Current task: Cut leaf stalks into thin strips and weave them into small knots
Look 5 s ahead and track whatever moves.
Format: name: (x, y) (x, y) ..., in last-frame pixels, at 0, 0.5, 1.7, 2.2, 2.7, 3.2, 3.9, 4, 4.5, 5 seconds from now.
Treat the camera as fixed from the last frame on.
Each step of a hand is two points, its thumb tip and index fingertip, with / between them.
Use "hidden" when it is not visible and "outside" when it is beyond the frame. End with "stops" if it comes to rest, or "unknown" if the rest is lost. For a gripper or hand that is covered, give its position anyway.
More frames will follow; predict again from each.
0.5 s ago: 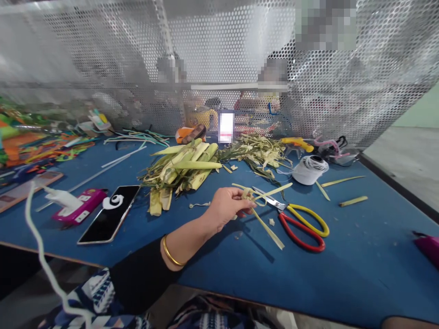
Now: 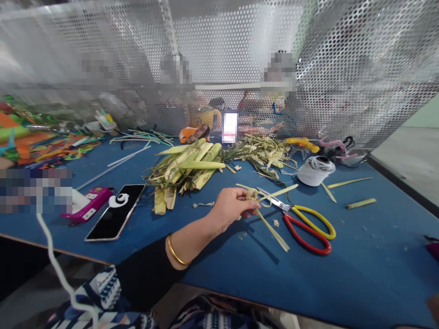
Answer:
woven leaf-strip knot: (252, 196) (250, 194) (264, 208) (243, 185) (242, 189) (242, 187) (251, 194) (253, 197) (255, 203) (260, 210)
left hand: (261, 205)/(259, 202) (259, 201)/(257, 198) (275, 217)/(266, 224) (253, 186)/(250, 191) (252, 185)/(249, 189) (251, 185)/(248, 188) (257, 183)/(257, 198) (262, 191)/(257, 200) (264, 205)/(261, 211) (267, 210)/(265, 220)

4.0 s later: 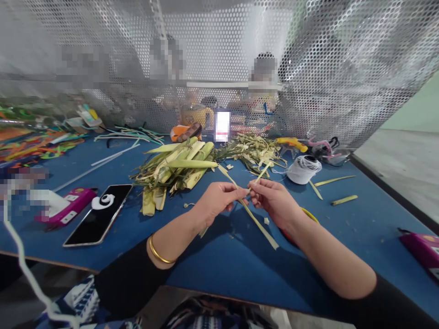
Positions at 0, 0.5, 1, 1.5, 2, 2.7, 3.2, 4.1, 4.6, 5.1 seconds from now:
woven leaf-strip knot: (244, 196) (246, 203) (250, 209) (240, 184) (240, 187) (235, 182) (234, 183) (246, 197) (246, 199) (253, 214)
left hand: (253, 190)/(248, 199) (254, 204)/(252, 210) (257, 209)/(256, 218) (244, 187)/(246, 187) (247, 189)/(246, 190) (242, 184)/(239, 184) (241, 183)/(236, 185) (253, 195)/(248, 202) (251, 191)/(251, 203) (261, 211)/(253, 225)
right hand: (247, 184)/(249, 191) (253, 183)/(255, 192) (247, 188)/(253, 197) (255, 184)/(253, 194) (234, 200)/(241, 212) (246, 191)/(249, 197) (250, 199)/(255, 212) (247, 185)/(253, 195) (258, 175)/(262, 192) (244, 193)/(250, 198)

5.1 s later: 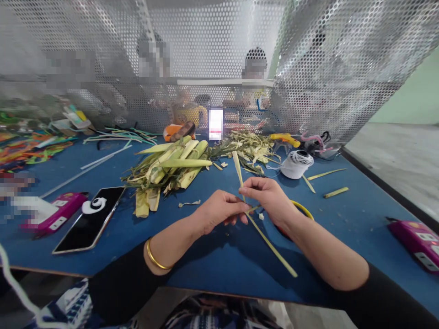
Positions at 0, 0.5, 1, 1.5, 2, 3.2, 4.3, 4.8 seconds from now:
woven leaf-strip knot: (246, 210) (248, 211) (233, 181) (231, 182) (231, 182) (242, 201) (232, 181) (233, 185)
left hand: (254, 207)/(247, 221) (256, 207)/(252, 217) (237, 183)/(238, 180) (237, 185)/(237, 182) (237, 182)/(234, 184) (247, 204)/(247, 210) (240, 185)/(236, 181) (240, 188)/(235, 182)
right hand: (237, 190)/(243, 195) (241, 184)/(242, 190) (228, 200)/(228, 207) (234, 200)/(240, 213) (244, 190)/(245, 200) (240, 188)/(240, 190) (234, 197)/(237, 210) (234, 202)/(239, 214)

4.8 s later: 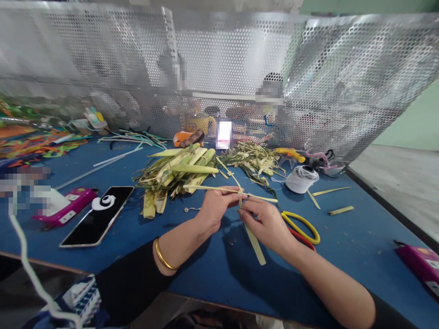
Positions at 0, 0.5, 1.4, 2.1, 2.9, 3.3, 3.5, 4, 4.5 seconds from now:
woven leaf-strip knot: (241, 193) (244, 193) (250, 191) (243, 189) (244, 200) (242, 199) (248, 215) (243, 203) (229, 194)
left hand: (248, 196)/(243, 191) (247, 193)/(248, 195) (247, 193)/(248, 195) (241, 183)/(247, 191) (249, 197)/(247, 200) (246, 195)/(245, 202) (258, 209)/(255, 221) (247, 199)/(248, 209) (230, 184)/(238, 186)
right hand: (241, 210)/(246, 222) (245, 197)/(241, 200) (255, 191)/(250, 193) (247, 198)/(245, 203) (250, 199)/(247, 203) (256, 199)/(262, 212) (256, 190)/(259, 198) (252, 201)/(251, 206) (236, 222)/(238, 225)

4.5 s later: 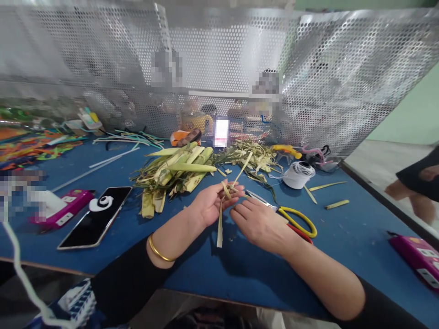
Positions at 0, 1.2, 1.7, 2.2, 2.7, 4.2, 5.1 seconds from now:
woven leaf-strip knot: (227, 191) (242, 193) (234, 186) (236, 187) (249, 195) (243, 191) (249, 197)
left hand: (228, 181)/(236, 183) (246, 191)/(251, 194) (240, 187)/(239, 186) (241, 191)/(242, 189) (258, 207)/(254, 210) (246, 196)/(244, 195) (247, 205)/(253, 205)
right hand: (234, 218)/(236, 222) (246, 189)/(246, 193) (245, 194)/(244, 197) (243, 203)/(236, 206) (252, 190)/(258, 201) (253, 202)/(257, 215) (247, 197)/(249, 197)

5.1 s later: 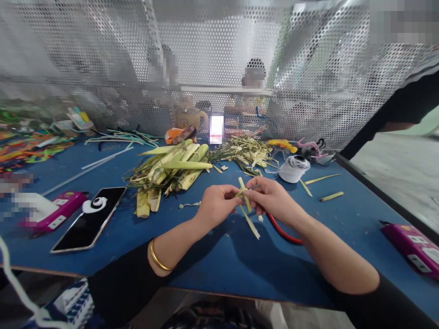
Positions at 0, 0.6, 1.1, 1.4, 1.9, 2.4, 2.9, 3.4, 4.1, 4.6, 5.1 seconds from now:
woven leaf-strip knot: (244, 193) (251, 212) (249, 208) (247, 207) (247, 209) (240, 197) (235, 190) (233, 188) (232, 187) (244, 212) (248, 214)
left hand: (242, 201)/(248, 200) (254, 219)/(253, 225) (254, 214)/(252, 218) (251, 216)/(249, 214) (259, 213)/(249, 220) (246, 200)/(242, 206) (246, 195)/(238, 201) (243, 189)/(238, 192) (241, 186)/(234, 191) (257, 217)/(252, 223) (262, 216)/(251, 222)
right hand: (242, 193)/(244, 193) (259, 168)/(263, 177) (251, 175)/(253, 182) (252, 175)/(253, 182) (245, 181)/(246, 188) (250, 187)/(253, 196) (229, 215)/(228, 215) (229, 220)/(230, 224) (239, 198)/(246, 209) (238, 198)/(240, 202) (242, 189)/(245, 195)

